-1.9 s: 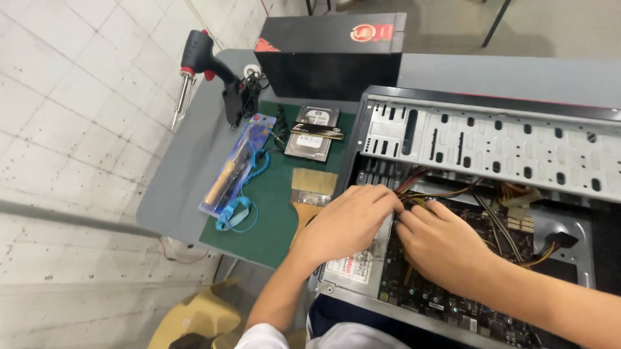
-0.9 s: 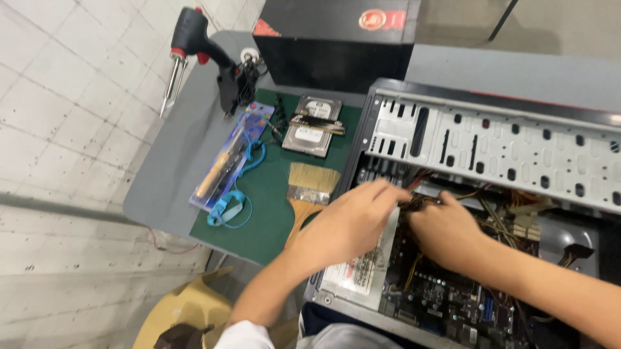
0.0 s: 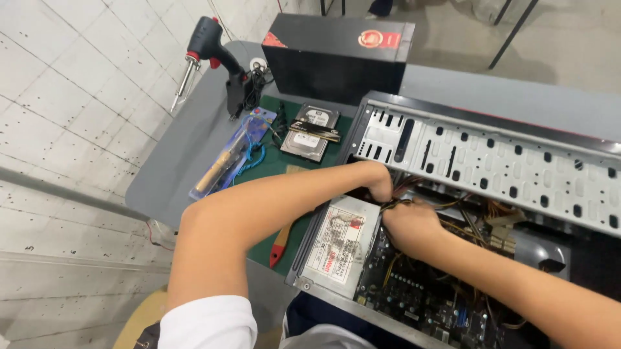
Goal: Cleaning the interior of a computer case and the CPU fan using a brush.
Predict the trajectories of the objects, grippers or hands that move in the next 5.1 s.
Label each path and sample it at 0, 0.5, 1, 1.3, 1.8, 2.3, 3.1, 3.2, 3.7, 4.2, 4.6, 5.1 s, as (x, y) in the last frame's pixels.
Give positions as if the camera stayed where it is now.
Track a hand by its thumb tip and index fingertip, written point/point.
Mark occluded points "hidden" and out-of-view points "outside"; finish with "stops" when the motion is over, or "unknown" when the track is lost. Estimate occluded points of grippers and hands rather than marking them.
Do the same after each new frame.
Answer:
yellow and black power cable: (396, 204) (395, 198) (395, 197) (397, 195) (398, 195) (412, 210) (419, 218) (420, 219) (422, 221) (420, 223) (420, 220) (418, 218)
left hand: (388, 198)/(383, 200) (385, 203)/(382, 205) (384, 198)/(381, 199) (373, 191)/(372, 191) (379, 196)/(381, 193) (377, 195)/(384, 199) (367, 241)/(389, 212) (364, 244)/(388, 214) (366, 237)/(385, 212) (375, 229)/(388, 212) (378, 231)/(389, 214) (381, 233)/(390, 218)
right hand: (397, 224)/(397, 224) (395, 225)/(397, 225) (397, 221)/(398, 222) (401, 222)/(405, 219) (392, 219)/(398, 213) (407, 251)/(400, 239) (386, 277)/(375, 265) (386, 275)/(378, 265) (379, 276)/(382, 266) (381, 280)/(388, 287) (381, 280)/(388, 287) (382, 274)/(384, 280)

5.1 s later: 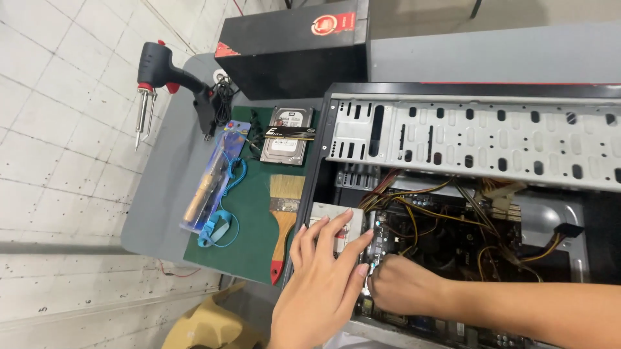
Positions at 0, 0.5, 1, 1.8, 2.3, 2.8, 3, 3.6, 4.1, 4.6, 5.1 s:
yellow and black power cable: (412, 218) (413, 219) (412, 218) (411, 220) (413, 218) (411, 220) (414, 217) (416, 218) (416, 220) (415, 226) (444, 221)
left hand: (361, 264)/(371, 240) (362, 265)/(370, 240) (359, 267)/(368, 241) (360, 266)/(368, 242) (362, 270)/(369, 247) (362, 269)/(369, 245) (362, 270)/(367, 246) (359, 272)/(366, 248) (361, 276)/(366, 250) (360, 281)/(366, 256) (384, 275)/(383, 215)
right hand: (384, 286)/(389, 292) (379, 288)/(382, 286) (375, 291)/(385, 288) (380, 282)/(385, 281) (376, 286)/(383, 284) (376, 289)/(385, 284) (378, 289)/(386, 286) (376, 290)/(386, 284) (382, 298)/(387, 287) (381, 296)/(385, 292) (466, 275)/(461, 261)

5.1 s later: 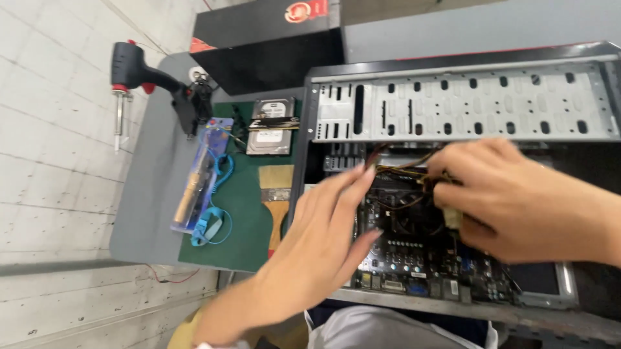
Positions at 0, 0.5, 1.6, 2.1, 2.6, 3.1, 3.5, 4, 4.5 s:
yellow and black power cable: (432, 177) (433, 190) (401, 170) (401, 178) (405, 174) (403, 239) (403, 239) (403, 239) hidden
left hand: (382, 231)/(375, 173) (422, 183)/(423, 183) (395, 238)/(403, 223) (390, 217)/(395, 201) (383, 217)/(404, 201) (453, 188)/(441, 187) (452, 180)/(442, 184) (422, 195)/(452, 198) (392, 209)/(416, 196)
right hand: (456, 227)/(450, 215) (498, 242)/(482, 187) (569, 280)/(559, 278) (571, 276)/(560, 278) (573, 279)/(562, 278) (578, 279)/(566, 278) (581, 280)/(568, 275) (552, 274)/(545, 278) (447, 257)/(460, 262)

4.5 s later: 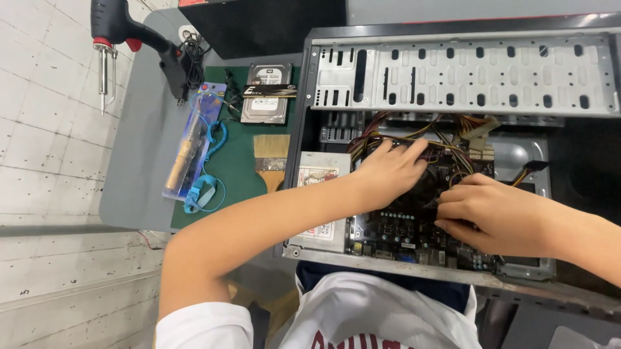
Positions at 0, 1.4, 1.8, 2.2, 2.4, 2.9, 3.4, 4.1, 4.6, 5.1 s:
left hand: (388, 181)/(413, 169) (377, 190)/(381, 190) (370, 192)/(382, 187) (376, 184)/(383, 183) (377, 185)/(387, 182) (375, 198)/(390, 181) (384, 196)/(394, 178) (383, 202)/(392, 180) (387, 182)/(391, 174) (383, 185)/(390, 174)
right hand: (439, 227)/(452, 232) (447, 194)/(440, 174) (443, 198)/(444, 182) (442, 201)/(447, 187) (464, 206)/(450, 200) (447, 212)/(463, 209) (450, 206)/(453, 203) (445, 216)/(456, 200) (438, 220)/(451, 189) (438, 215)/(452, 194)

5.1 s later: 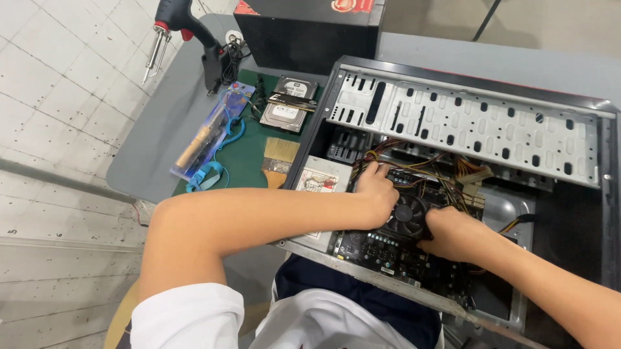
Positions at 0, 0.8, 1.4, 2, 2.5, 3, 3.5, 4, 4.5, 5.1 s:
black CPU fan with heatsink: (406, 214) (409, 218) (424, 225) (432, 239) (424, 218) (398, 224) (382, 232) (207, 202) (159, 215) (144, 224)
wooden paintbrush with red tip: (277, 169) (277, 169) (277, 169) (277, 169) (277, 169) (277, 169) (277, 169) (277, 169) (277, 178) (262, 175)
left hand: (374, 207)/(383, 199) (382, 213)/(385, 202) (388, 217)/(386, 217) (385, 240)/(376, 237) (369, 231)/(373, 228) (346, 251)/(349, 238) (331, 244)/(347, 217) (192, 224)/(213, 190) (140, 230)/(151, 201) (125, 237)/(133, 206)
right hand: (420, 246)/(437, 231) (418, 247)/(436, 224) (424, 260)/(446, 244) (445, 241)/(446, 246) (452, 221)/(464, 216) (434, 224)/(435, 203) (412, 237)/(410, 207) (236, 121)/(235, 134) (286, 188)/(273, 177) (259, 198)/(254, 195)

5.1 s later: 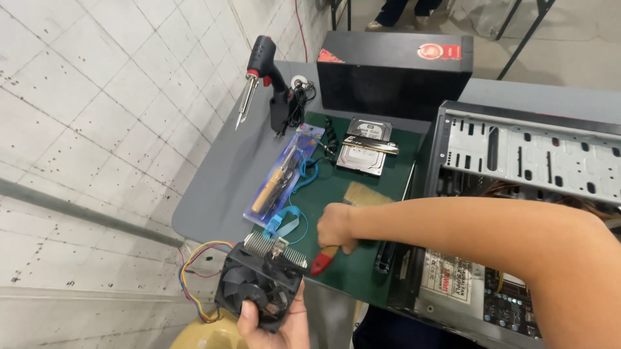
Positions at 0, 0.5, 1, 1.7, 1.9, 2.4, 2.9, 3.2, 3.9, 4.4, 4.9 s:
black CPU fan with heatsink: (259, 285) (315, 285) (577, 154) outside outside outside outside outside outside outside (606, 148)
wooden paintbrush with red tip: (347, 223) (424, 143) outside outside outside outside outside outside outside outside outside
left hand: (248, 303)/(241, 263) (297, 305)/(291, 252) (568, 148)/(544, 141) outside/(609, 177) outside/(603, 179) outside/(588, 163) outside/(598, 152) outside/(601, 158) outside outside/(612, 166) (612, 111)/(591, 140)
right hand: (344, 247)/(336, 243) (433, 108)/(427, 121) outside outside outside outside outside outside unknown

